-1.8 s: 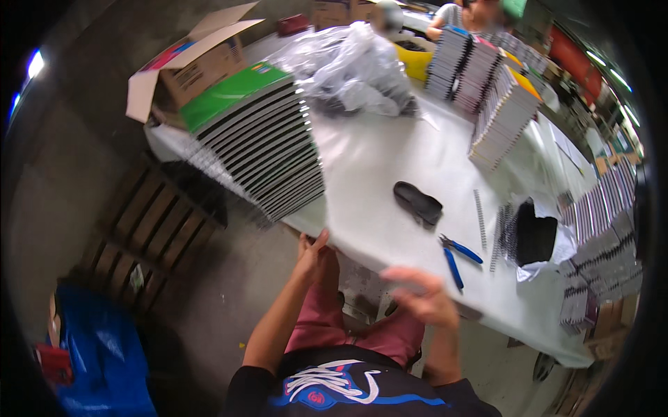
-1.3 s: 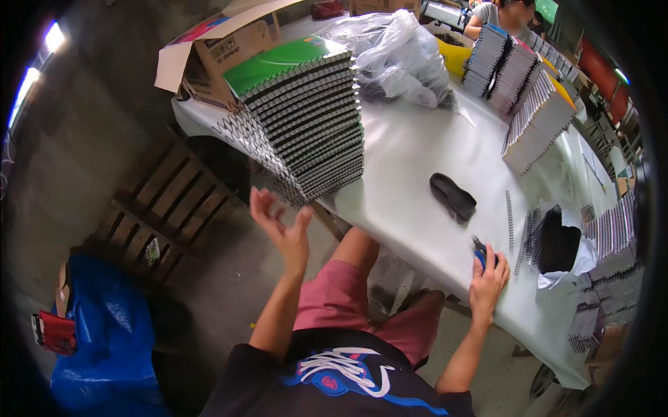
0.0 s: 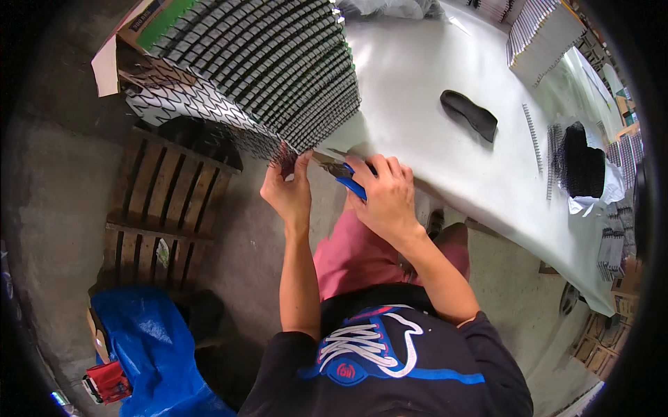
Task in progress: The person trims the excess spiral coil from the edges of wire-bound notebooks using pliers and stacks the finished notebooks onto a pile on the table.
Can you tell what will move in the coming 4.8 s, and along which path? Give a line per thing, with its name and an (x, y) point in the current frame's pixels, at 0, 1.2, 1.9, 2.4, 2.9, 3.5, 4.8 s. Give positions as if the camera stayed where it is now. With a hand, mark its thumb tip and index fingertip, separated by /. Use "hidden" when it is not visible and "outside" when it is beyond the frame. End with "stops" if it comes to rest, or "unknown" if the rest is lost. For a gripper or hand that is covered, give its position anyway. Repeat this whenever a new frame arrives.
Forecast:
blue-handled cutting pliers: (342, 174) (320, 164) (320, 158) (331, 156) (316, 158) stops
bunch of black spiral coil offcuts: hidden hidden (284, 161) (290, 180) (284, 173) (276, 164) (269, 165)
left hand: (305, 152)/(287, 149) (292, 160)/(292, 159) (288, 160)/(291, 161) (277, 171)/(289, 162) (274, 157)/(278, 147) (279, 156)/(282, 151) (272, 152)/(271, 145)
right hand: (355, 190)/(352, 161) (336, 175)/(341, 159) (332, 168)/(334, 147) (345, 159)/(344, 140) (331, 167)/(332, 146) (332, 164)/(334, 142) (333, 167)/(333, 148)

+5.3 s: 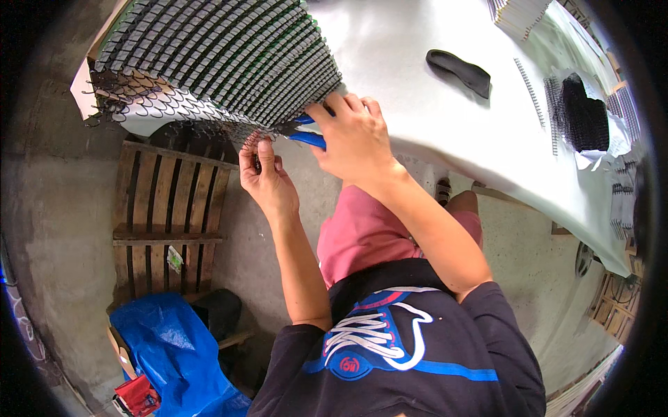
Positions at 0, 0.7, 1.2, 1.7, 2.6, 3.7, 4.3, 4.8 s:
blue-handled cutting pliers: (300, 130) (303, 133) (298, 127) (298, 128) (296, 126) (291, 124) (284, 123) (286, 112)
bunch of black spiral coil offcuts: (257, 160) (262, 160) (244, 154) (244, 151) (253, 155) (248, 147) stops
left hand: (260, 140)/(258, 136) (248, 147)/(254, 140) (245, 140)/(246, 135) (248, 137)/(245, 135) (236, 152)/(246, 141) (235, 136)/(235, 129) (235, 138)/(234, 130) (232, 137)/(227, 125)
right hand: (313, 136)/(315, 114) (318, 148)/(320, 125) (308, 136)/(311, 107) (317, 136)/(315, 115) (309, 136)/(309, 109) (307, 138)/(309, 113) (300, 130)/(304, 109) (302, 127)/(302, 100)

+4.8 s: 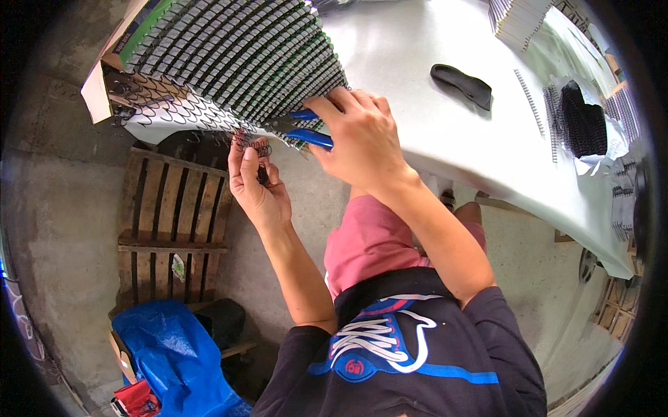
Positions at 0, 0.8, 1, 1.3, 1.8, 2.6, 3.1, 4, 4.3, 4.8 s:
blue-handled cutting pliers: (299, 125) (293, 124) (298, 124) (288, 126) (297, 134) (294, 126) (299, 130) (472, 165) (485, 171) (486, 169)
bunch of black spiral coil offcuts: (261, 162) (258, 161) (258, 157) (255, 158) (255, 158) (253, 155) (260, 153) outside outside hidden
left hand: (247, 147)/(241, 136) (244, 147)/(237, 132) (245, 145)/(237, 130) (243, 143)/(236, 129) (239, 147)/(239, 135) (237, 148)/(233, 131) (243, 147)/(240, 131) outside outside outside
right hand: (313, 139)/(313, 114) (307, 137)/(307, 107) (310, 137)/(311, 107) (310, 141)/(304, 110) (316, 141)/(314, 119) (305, 140)/(304, 112) (305, 143)/(307, 117) (477, 170)/(482, 150) (490, 176)/(496, 154) (492, 178)/(498, 153)

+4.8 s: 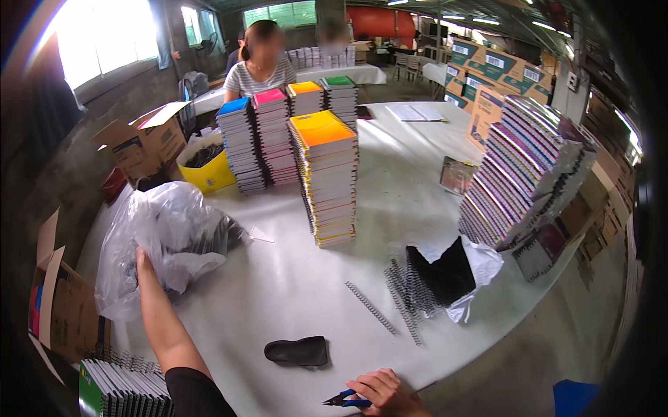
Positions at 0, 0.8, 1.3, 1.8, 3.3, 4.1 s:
blue-handled cutting pliers: (348, 399) (345, 389) (354, 376) outside outside outside
translucent white plastic bag: (167, 242) (155, 246) (147, 277) stops
left hand: (132, 242)/(129, 253) (202, 212)/(201, 191) (349, 356)/(326, 313) outside outside outside
right hand: (359, 399)/(352, 383) (350, 390)/(348, 377) (358, 383)/(353, 369) outside/(265, 411) outside outside

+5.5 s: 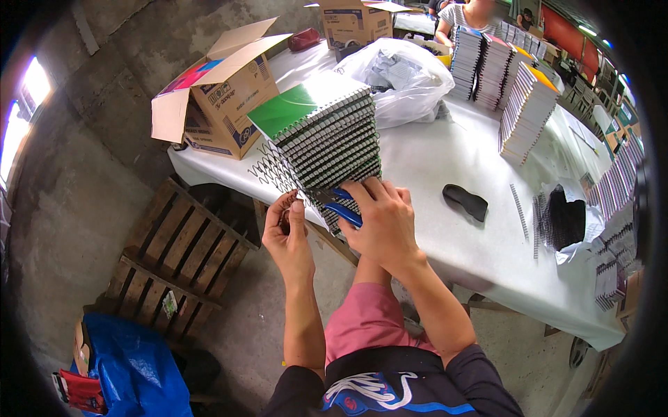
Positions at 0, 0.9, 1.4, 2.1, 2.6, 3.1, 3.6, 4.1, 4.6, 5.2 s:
blue-handled cutting pliers: (338, 203) (336, 195) (338, 202) (338, 195) (336, 181) (337, 184) (340, 179) (329, 179) (334, 172) (339, 173)
bunch of black spiral coil offcuts: (286, 217) (280, 201) (279, 209) (281, 206) (279, 214) (279, 203) (276, 212) (270, 198) (270, 202) (279, 198)
left hand: (295, 201)/(294, 194) (274, 194)/(281, 182) (285, 189)/(286, 179) (280, 194)/(286, 184) (258, 192)/(269, 172) (286, 181)/(287, 168) (253, 189)/(268, 174) (279, 173)/(284, 170) (277, 179)/(277, 169) (264, 189)/(277, 175)
right hand: (345, 217)/(347, 187) (342, 210)/(345, 178) (345, 215)/(349, 192) (345, 210)/(348, 184) (346, 196)/(349, 163) (347, 202)/(348, 179) (354, 192)/(353, 156) (340, 193)/(342, 167) (343, 191)/(348, 154) (346, 191)/(348, 158)

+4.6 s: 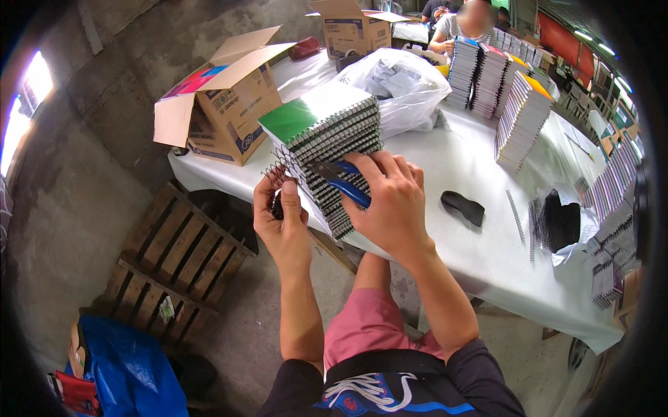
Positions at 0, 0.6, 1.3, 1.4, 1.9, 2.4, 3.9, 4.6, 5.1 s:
blue-handled cutting pliers: (340, 177) (345, 178) (332, 178) (338, 181) (331, 171) (389, 193) (438, 251) (399, 197) (347, 167)
bunch of black spiral coil offcuts: (278, 204) (286, 202) (269, 188) (270, 189) (266, 196) (310, 216) hidden hidden hidden
left hand: (286, 182)/(285, 173) (271, 192)/(284, 179) (276, 174)/(278, 162) (278, 173)/(280, 163) (276, 174)/(275, 159) (294, 207)/(307, 191) (278, 162)/(252, 139) (322, 157)/(294, 130) (308, 157)/(291, 137)
right hand: (348, 195)/(354, 160) (351, 195)/(354, 164) (344, 193)/(342, 163) (345, 193)/(345, 167) (339, 187)/(344, 152) (382, 197)/(386, 172) (438, 263)/(444, 235) (398, 219)/(401, 173) (357, 186)/(355, 143)

